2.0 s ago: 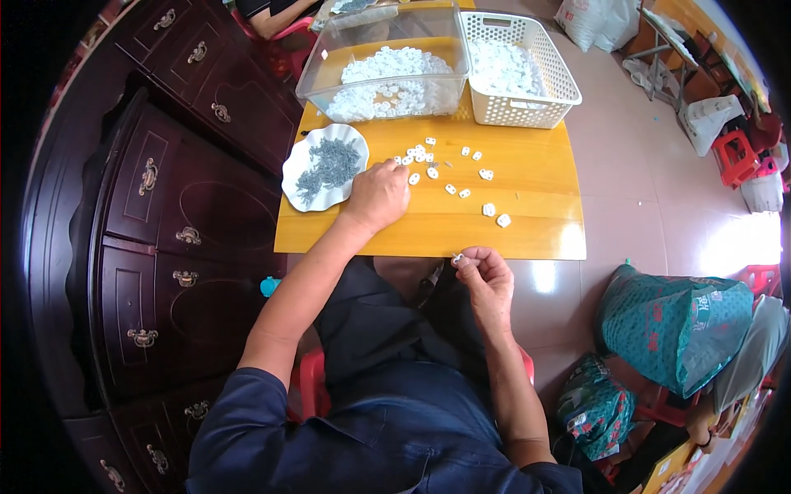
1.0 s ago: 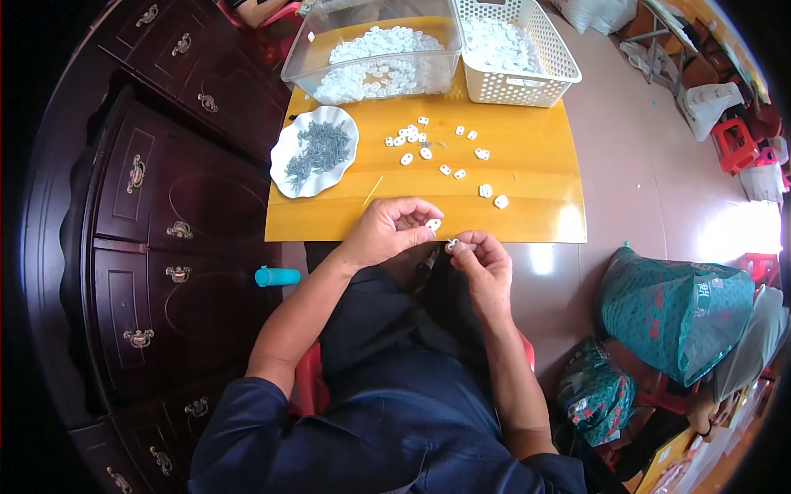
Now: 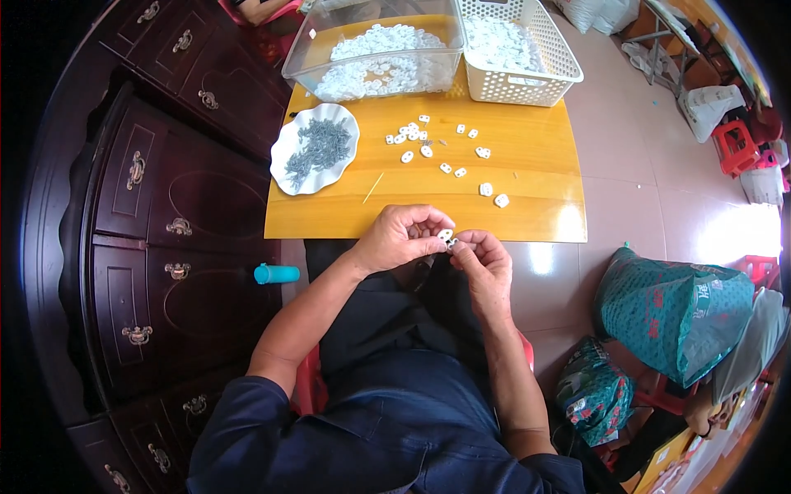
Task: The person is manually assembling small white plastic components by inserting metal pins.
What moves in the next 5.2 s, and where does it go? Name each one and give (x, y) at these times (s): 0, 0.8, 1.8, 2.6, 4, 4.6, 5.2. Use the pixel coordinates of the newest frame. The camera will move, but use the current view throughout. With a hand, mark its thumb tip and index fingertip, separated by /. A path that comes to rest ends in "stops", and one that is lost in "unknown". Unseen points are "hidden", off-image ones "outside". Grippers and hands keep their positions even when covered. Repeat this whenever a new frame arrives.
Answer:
white oval plastic shell: (445, 235) (449, 241) (457, 243) (463, 240) (495, 209) stops
left hand: (445, 245)/(451, 229) (448, 249)/(454, 236) (459, 253)/(464, 232) (467, 248)/(472, 230) (513, 174)/(509, 172) (439, 160)/(436, 161) (400, 216)/(405, 210)
right hand: (458, 244)/(457, 239) (455, 244)/(452, 238) (469, 239)/(458, 242) (474, 238)/(463, 242) (494, 230)/(486, 237) (480, 231)/(473, 240) (463, 169)/(465, 165)

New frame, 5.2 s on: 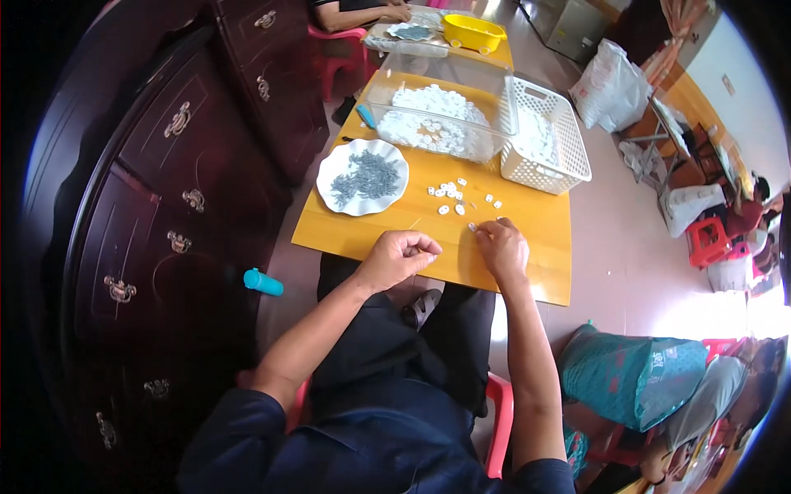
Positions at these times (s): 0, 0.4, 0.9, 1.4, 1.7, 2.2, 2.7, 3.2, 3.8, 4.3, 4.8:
small white plastic insert: hidden hidden hidden hidden (436, 325) (440, 319) (439, 316) (439, 315) (438, 315) (437, 316) (461, 311)
left hand: (432, 256)/(437, 252) (426, 257)/(430, 257) (426, 282)/(432, 284) (427, 312)/(433, 315) (434, 313)/(438, 312) (434, 313)/(439, 310) (435, 313)/(439, 305) (432, 310)/(437, 297) (432, 310)/(437, 295) (433, 312)/(438, 299) (438, 276)/(441, 269)
right hand: (484, 230)/(484, 228) (487, 232)/(491, 234) (416, 360)/(413, 361) (441, 313)/(441, 311) (446, 321)/(440, 319) (445, 316)/(439, 317) (445, 316)/(438, 316) (443, 316)/(438, 317) (442, 316)/(438, 320) (439, 317)/(435, 319) (464, 313)/(459, 315)

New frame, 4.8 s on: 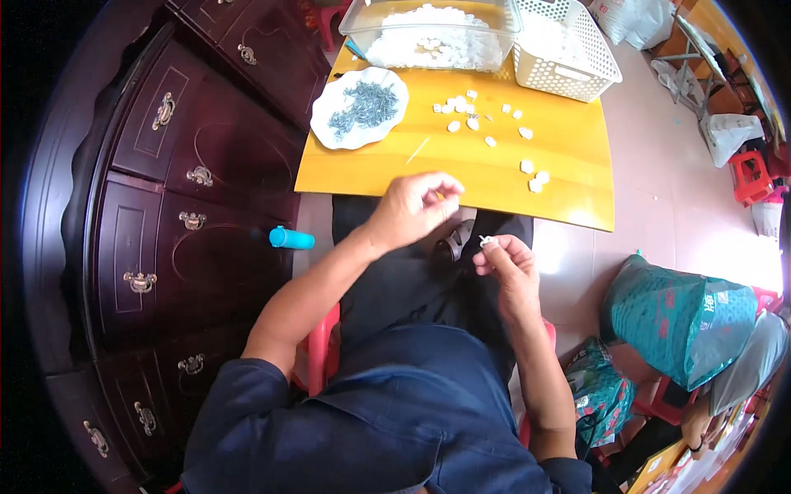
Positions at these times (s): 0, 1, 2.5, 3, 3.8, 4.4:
small white plastic insert: (486, 241) (487, 221) (485, 226) hidden hidden hidden
white oval plastic shell: (454, 126) hidden (482, 219) (484, 220) (485, 225) (491, 219)
left hand: (454, 202)/(456, 193) (465, 163)/(467, 153) (477, 223)/(486, 212) (483, 235)/(494, 210) (488, 230)/(494, 212) (488, 222)/(496, 204)
right hand: (489, 243)/(485, 246) (492, 223)/(488, 225) (488, 226)/(482, 226) (490, 224)/(479, 222) (497, 224)/(483, 223) (504, 217)/(489, 220)

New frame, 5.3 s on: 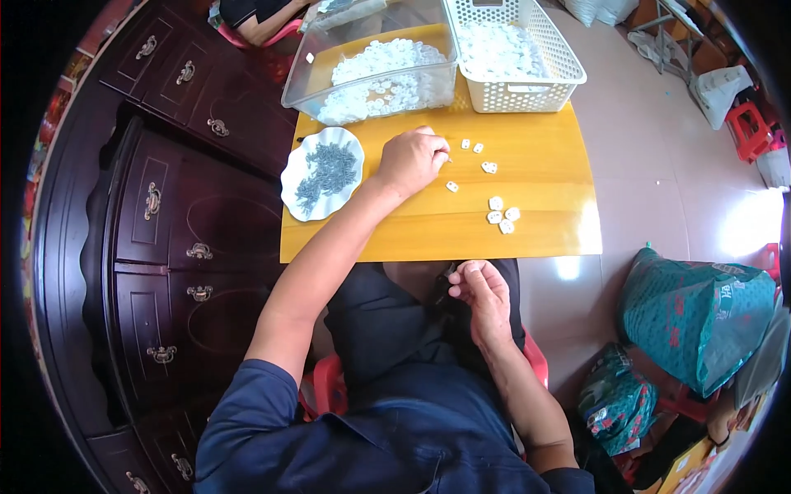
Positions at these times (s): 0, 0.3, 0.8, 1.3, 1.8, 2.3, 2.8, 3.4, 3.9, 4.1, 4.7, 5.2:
small white plastic insert: (452, 186) (452, 186) (452, 186) (452, 186) (452, 186) (452, 186) (452, 186) (455, 229) (457, 268) stops
left hand: (444, 154)/(443, 153) (452, 153)/(445, 153) (478, 239)/(474, 235) (469, 266)/(465, 262) (452, 267)/(445, 268) (437, 268)/(431, 270) (436, 269)/(429, 270) (424, 258)/(419, 259) (442, 262)/(438, 261) (447, 265)/(442, 265) (444, 271)/(443, 269) (440, 264)/(438, 261)
right hand: (473, 263)/(462, 271) (474, 261)/(464, 269) (472, 264)/(462, 266) (482, 262)/(463, 258) (471, 267)/(463, 271) (462, 189)/(463, 188) (466, 171)/(470, 166) (462, 205)/(465, 201) (463, 267)/(460, 257) (464, 271)/(469, 262) (461, 274)/(468, 270) (458, 273)/(468, 267)

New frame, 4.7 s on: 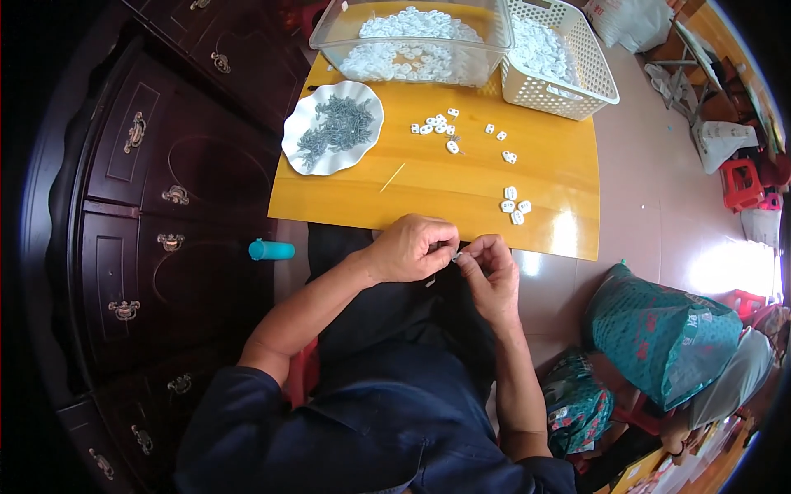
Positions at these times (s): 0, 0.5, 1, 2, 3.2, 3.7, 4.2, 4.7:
white oval plastic shell: (425, 130) (425, 130) (427, 130) (432, 184) (449, 233) (452, 241) stops
left hand: (450, 251)/(449, 249) (448, 243)/(445, 240) (422, 157)/(421, 129) (434, 185)/(434, 178) (443, 240)/(457, 227) (446, 245)/(463, 234) stops

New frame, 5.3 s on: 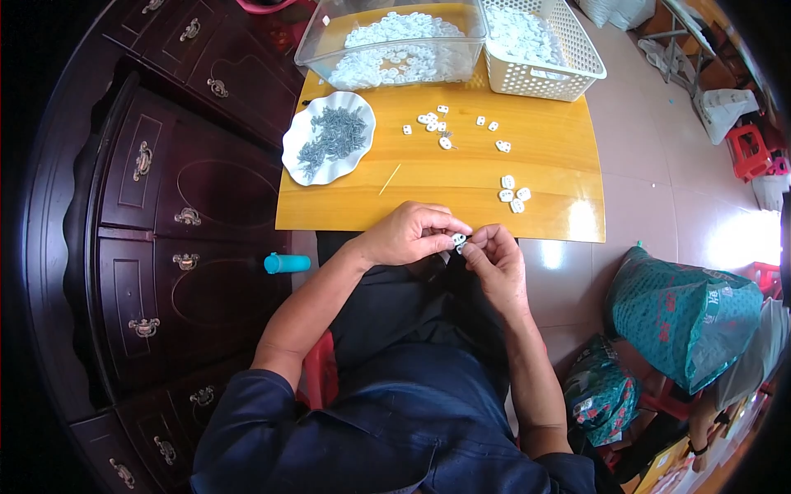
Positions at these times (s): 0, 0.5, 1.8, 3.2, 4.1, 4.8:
white oval plastic shell: (459, 240) (461, 242) (470, 241) (472, 237) stops
left hand: (452, 245)/(467, 233) (456, 246)/(471, 236) (472, 251)/(476, 233) (475, 243)/(478, 230) stops
right hand: (466, 247)/(473, 242) (468, 242)/(475, 240) (482, 236)/(489, 238) (484, 235)/(492, 236) (488, 234)/(496, 235) (491, 232)/(499, 234)

